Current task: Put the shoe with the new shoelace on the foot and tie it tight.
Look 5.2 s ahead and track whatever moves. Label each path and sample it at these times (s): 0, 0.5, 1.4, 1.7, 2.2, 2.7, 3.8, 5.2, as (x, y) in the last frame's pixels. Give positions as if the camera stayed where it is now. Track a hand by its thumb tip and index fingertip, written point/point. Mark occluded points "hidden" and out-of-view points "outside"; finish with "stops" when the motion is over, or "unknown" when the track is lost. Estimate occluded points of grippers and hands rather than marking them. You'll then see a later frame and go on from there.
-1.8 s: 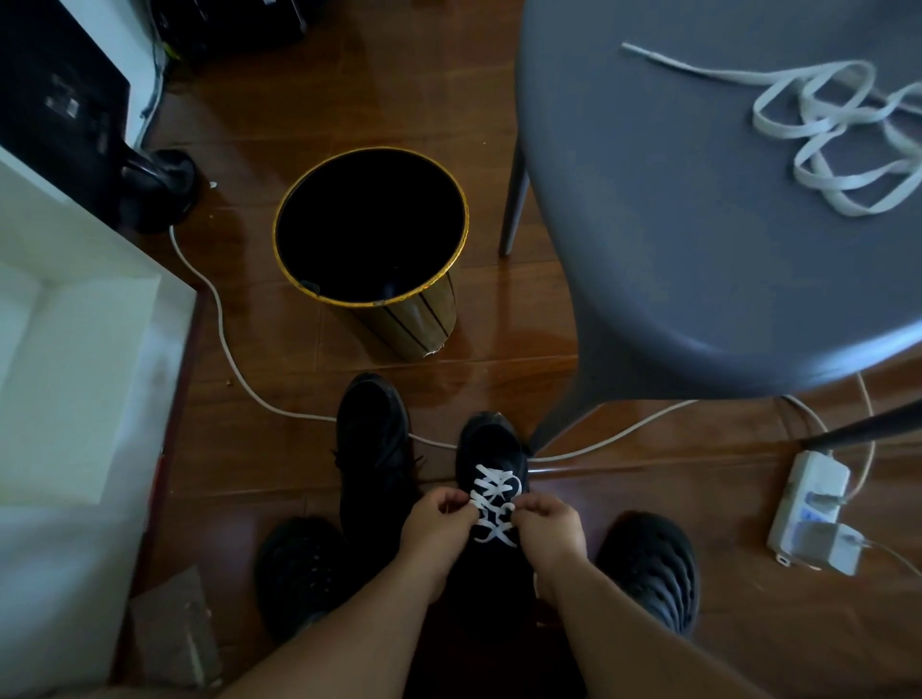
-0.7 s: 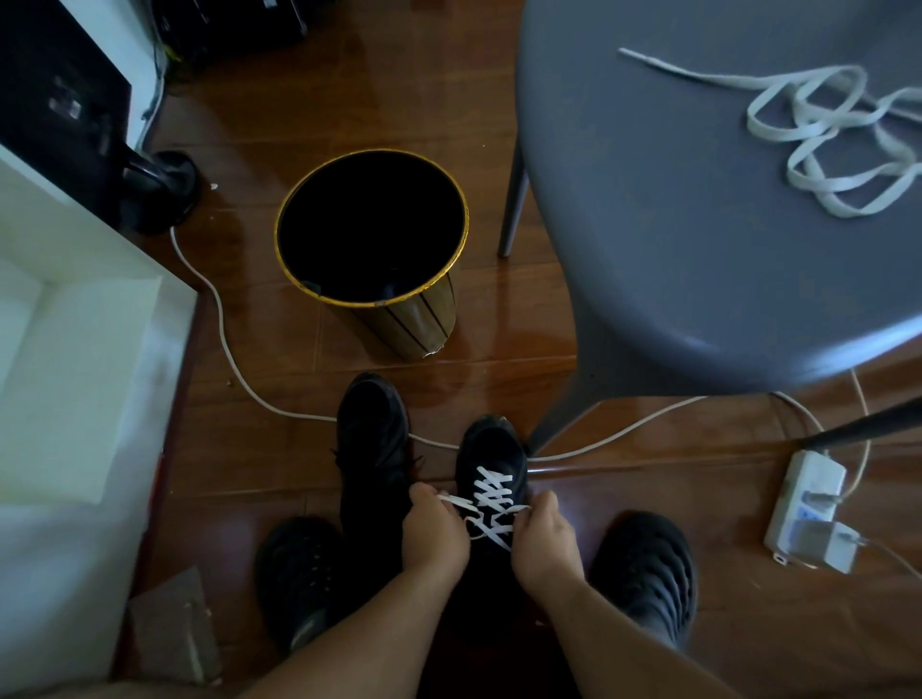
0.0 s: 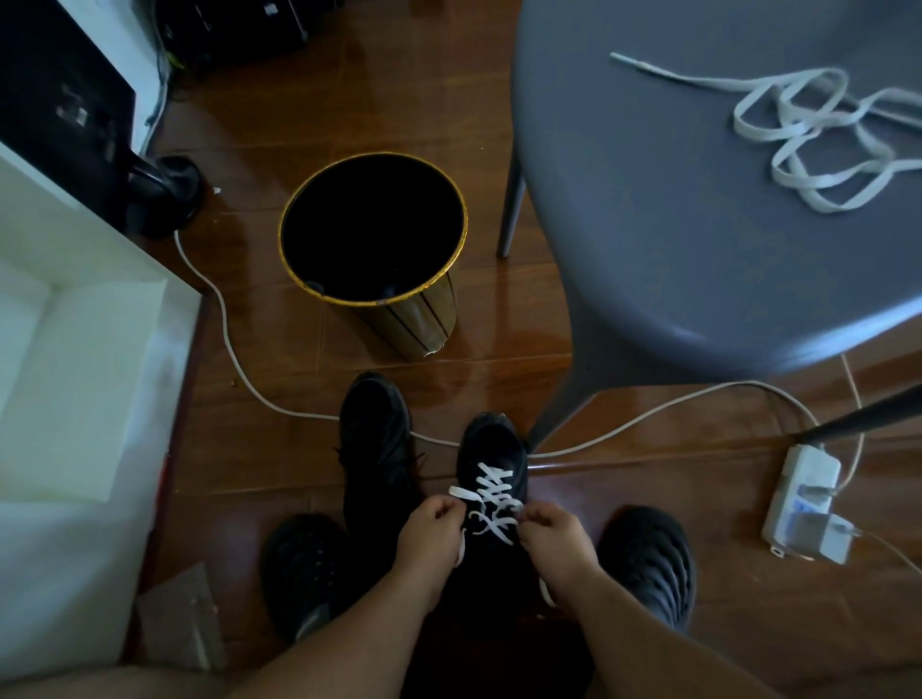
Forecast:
black sneaker with white lace: (493, 516) (491, 523) (495, 519) (494, 517) (497, 519) (502, 530) (506, 531) (506, 538)
left hand: (460, 506)/(467, 512) (462, 514)/(458, 523) (468, 508)/(463, 530) (451, 501)/(447, 518) (456, 507)/(458, 524) (419, 537)/(412, 548) (476, 523)/(473, 542) (506, 485)/(512, 485)
right hand: (514, 533)/(508, 525) (532, 527)/(530, 529) (523, 521)/(519, 522) (531, 513)/(535, 514) (550, 510)/(543, 513) (598, 522)/(615, 538) (549, 507)/(553, 526) (518, 496)/(507, 495)

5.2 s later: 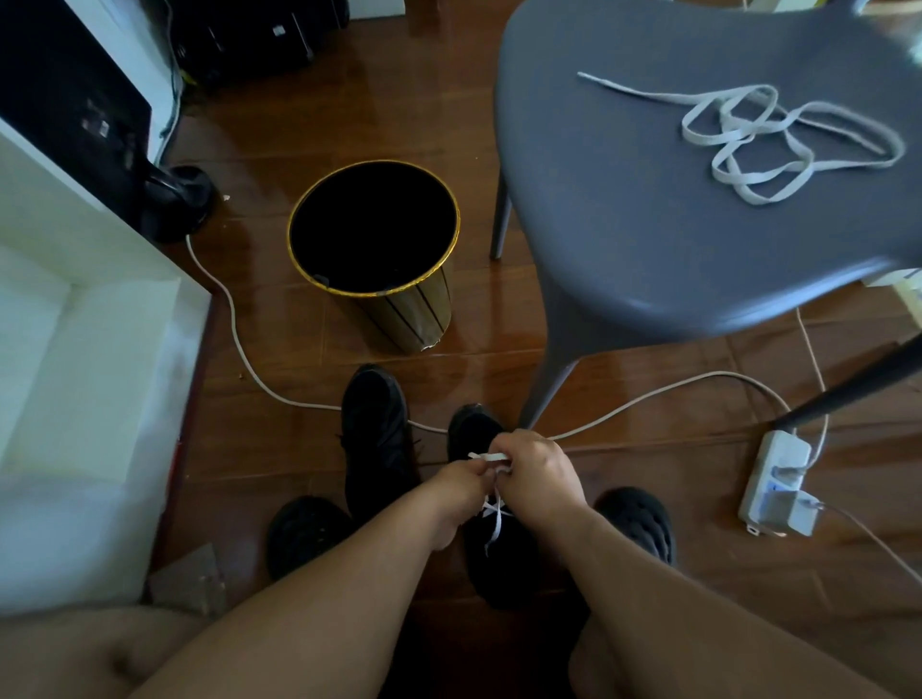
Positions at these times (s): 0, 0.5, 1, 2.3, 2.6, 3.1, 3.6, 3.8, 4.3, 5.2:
white shoelace: (493, 487) (489, 481) (493, 487) (489, 482) (486, 478) (487, 463) (488, 469) (487, 463) (488, 477) (490, 489)
left hand: (495, 463)/(502, 464) (441, 426)/(458, 440) (476, 468)/(470, 466) (476, 493)/(460, 499) (486, 437)/(483, 474) (500, 474)/(496, 476) (491, 482)/(487, 493) (496, 482)/(489, 490) (476, 488)/(478, 512) (453, 501)/(456, 521)
right hand: (506, 471)/(496, 470) (493, 453)/(495, 470) (574, 450)/(542, 455) (511, 481)/(506, 493) (490, 491)/(487, 488) (501, 485)/(490, 492) (499, 493)/(490, 483) (501, 492)/(489, 493) (504, 505)/(493, 495) (533, 499)/(528, 496)

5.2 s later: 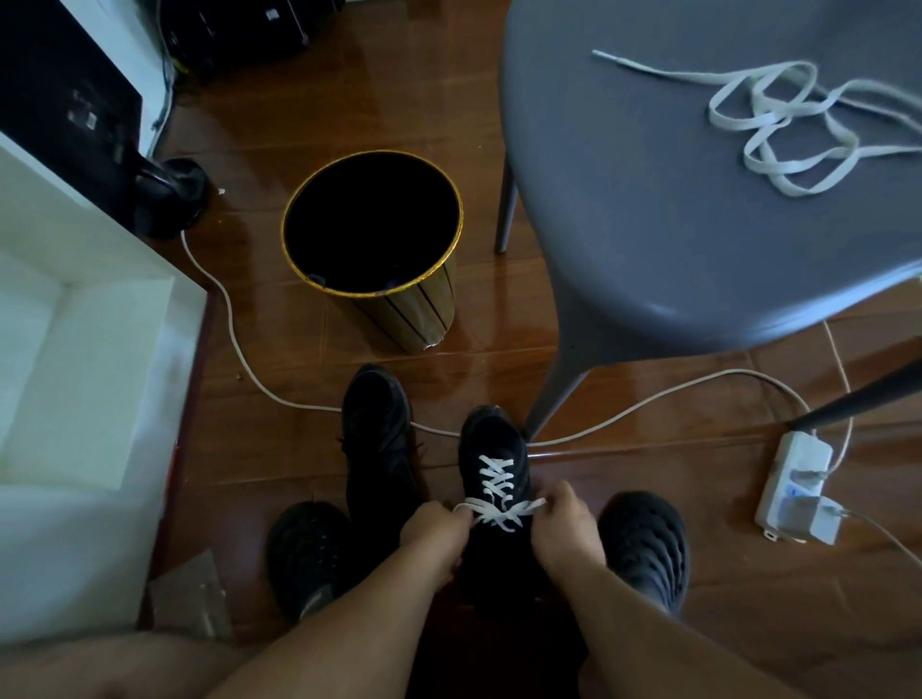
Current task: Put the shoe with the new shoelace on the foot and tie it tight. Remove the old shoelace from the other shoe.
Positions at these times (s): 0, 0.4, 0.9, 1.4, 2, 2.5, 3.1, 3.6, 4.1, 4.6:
black sneaker with white lace: (497, 510) (498, 511) (495, 512) (476, 519) hidden hidden hidden hidden hidden hidden
white shoelace: (497, 500) (498, 500) (493, 521) stops
black sneaker with black lace: (380, 454) (380, 454) (380, 460) (397, 471) (386, 447) outside outside outside outside outside
black shoelace: (379, 441) (379, 441) (379, 441) (393, 457) (376, 405) outside outside outside outside outside
left hand: (458, 508)/(461, 528) (433, 517)/(438, 516) (361, 496)/(341, 494) (415, 520)/(380, 508) (388, 480)/(369, 456) outside outside outside outside outside
right hand: (542, 505)/(536, 502) (554, 513)/(548, 513) (529, 477)/(521, 469) (446, 482)/(458, 461) (398, 453)/(425, 447) outside outside outside outside outside

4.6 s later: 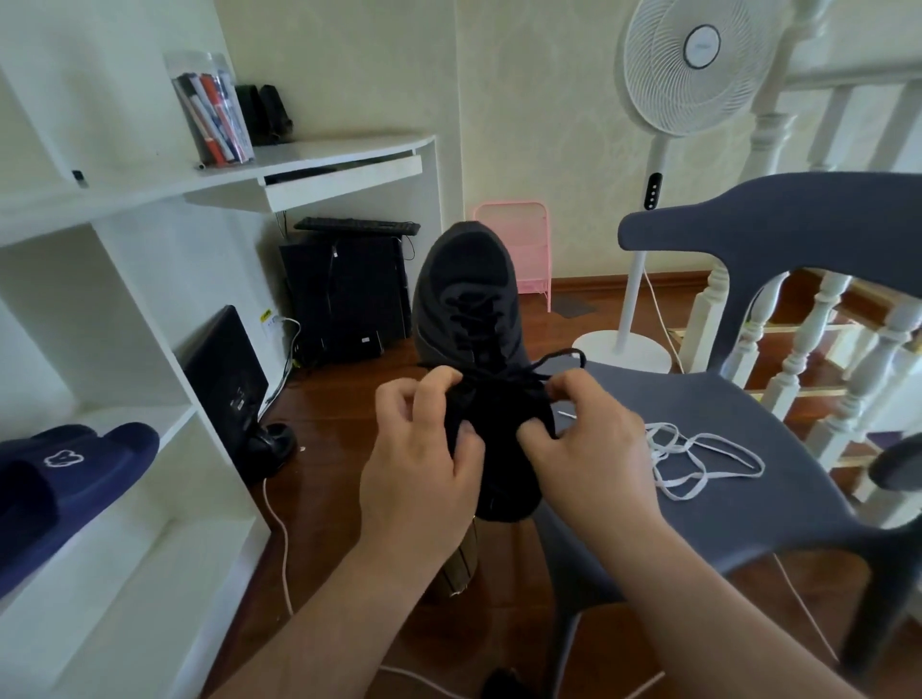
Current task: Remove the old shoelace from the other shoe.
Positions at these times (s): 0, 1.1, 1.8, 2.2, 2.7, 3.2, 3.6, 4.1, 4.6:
black sneaker with black lace: (483, 373) (541, 364) (486, 484) (481, 510) (489, 466) (486, 462) (496, 505) (491, 504) (495, 513)
black shoelace: (487, 353) (530, 338) (466, 422) (454, 439) (474, 405) (488, 385) (493, 424) (517, 418) (493, 423)
left hand: (468, 423)/(453, 375) (384, 434)/(374, 452) (434, 388)/(450, 416) (412, 398)/(391, 355) (472, 451)/(438, 424) (446, 412)/(433, 455) (483, 430)/(465, 465) (457, 421)/(440, 464) (480, 431)/(458, 472)
right hand: (527, 415)/(537, 399) (598, 378)/(607, 380) (517, 455)/(531, 451) (511, 470)/(521, 463) (537, 432)/(548, 436) (535, 445)/(538, 427) (497, 440)/(498, 425) (551, 410)/(562, 427) (489, 450)/(488, 423)

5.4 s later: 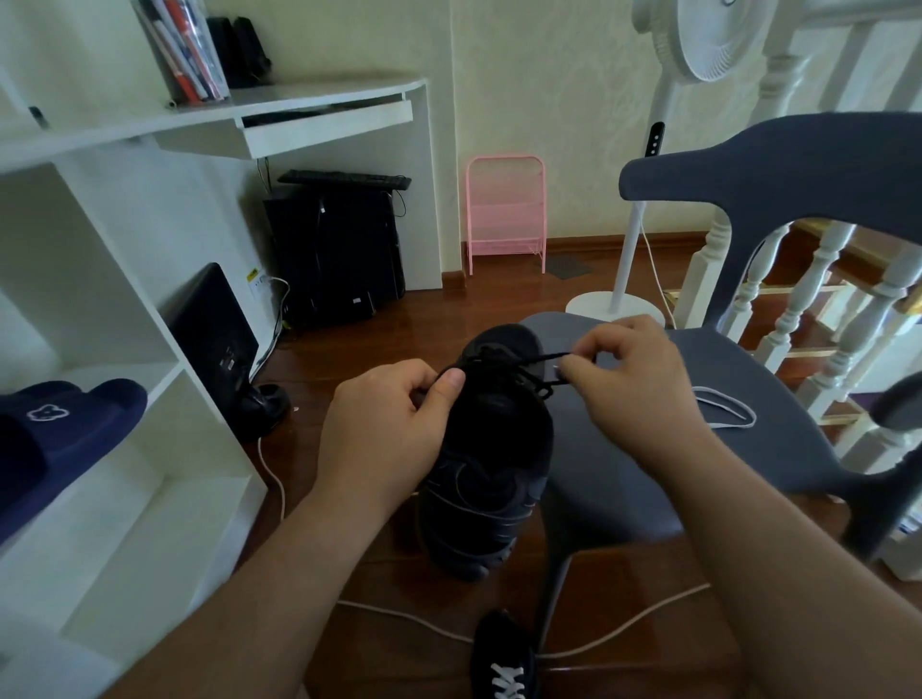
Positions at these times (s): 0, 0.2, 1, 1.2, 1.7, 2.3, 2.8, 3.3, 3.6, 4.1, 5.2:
black sneaker with black lace: (486, 451) (480, 444) (460, 436) (458, 442) (480, 430) (481, 412) (478, 452) (490, 439) (487, 448) (508, 407) (472, 439)
black shoelace: (513, 368) (513, 363) (535, 383) (521, 383) (476, 355) (462, 368) (466, 374) (467, 363) (482, 375) (466, 342) (434, 367)
left hand: (452, 367)/(434, 415) (445, 365)/(427, 412) (421, 358)/(404, 405) (420, 360)/(403, 408) (440, 378)/(423, 404) (418, 369)/(418, 427) (481, 396)/(486, 408) (459, 370)/(460, 386) (480, 385)/(488, 405) (385, 404)/(371, 422) (435, 393)/(431, 413)
right hand: (560, 357)/(568, 371) (566, 369)/(569, 360) (610, 345)/(607, 364) (595, 329)/(596, 324) (520, 388)/(529, 404) (528, 370)/(522, 353) (495, 395)/(498, 399) (529, 375)/(538, 401) (510, 379)/(516, 393) (561, 351)/(551, 353) (507, 390)/(515, 404)

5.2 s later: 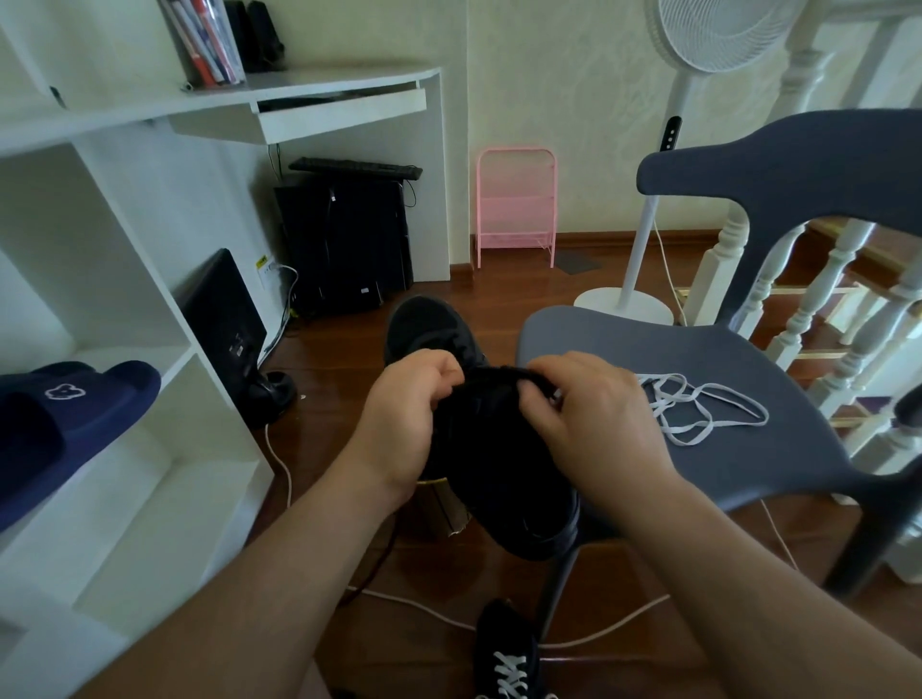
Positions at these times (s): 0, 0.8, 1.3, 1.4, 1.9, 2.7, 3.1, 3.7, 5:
black sneaker with black lace: (488, 428) (500, 411) (491, 415) (493, 414) (495, 417) (502, 413) (511, 413) (512, 407) (508, 415)
black shoelace: (454, 355) (459, 375) (467, 353) (467, 357) (468, 353) (469, 348) (472, 353) (471, 336) (458, 336)
left hand: (454, 381)/(450, 400) (437, 391)/(433, 411) (491, 377)/(502, 377) (480, 405)/(483, 415) (509, 373)/(516, 384) (496, 378)/(496, 380) (512, 412)/(514, 404) (465, 375)/(489, 351) (466, 356)/(463, 363)
right hand: (524, 380)/(532, 394) (548, 360)/(548, 366) (518, 374)/(520, 377) (537, 363)/(534, 367) (522, 372)/(522, 373) (543, 361)/(539, 362) (552, 361)/(547, 366) (560, 353)/(549, 354) (554, 357)/(544, 349)

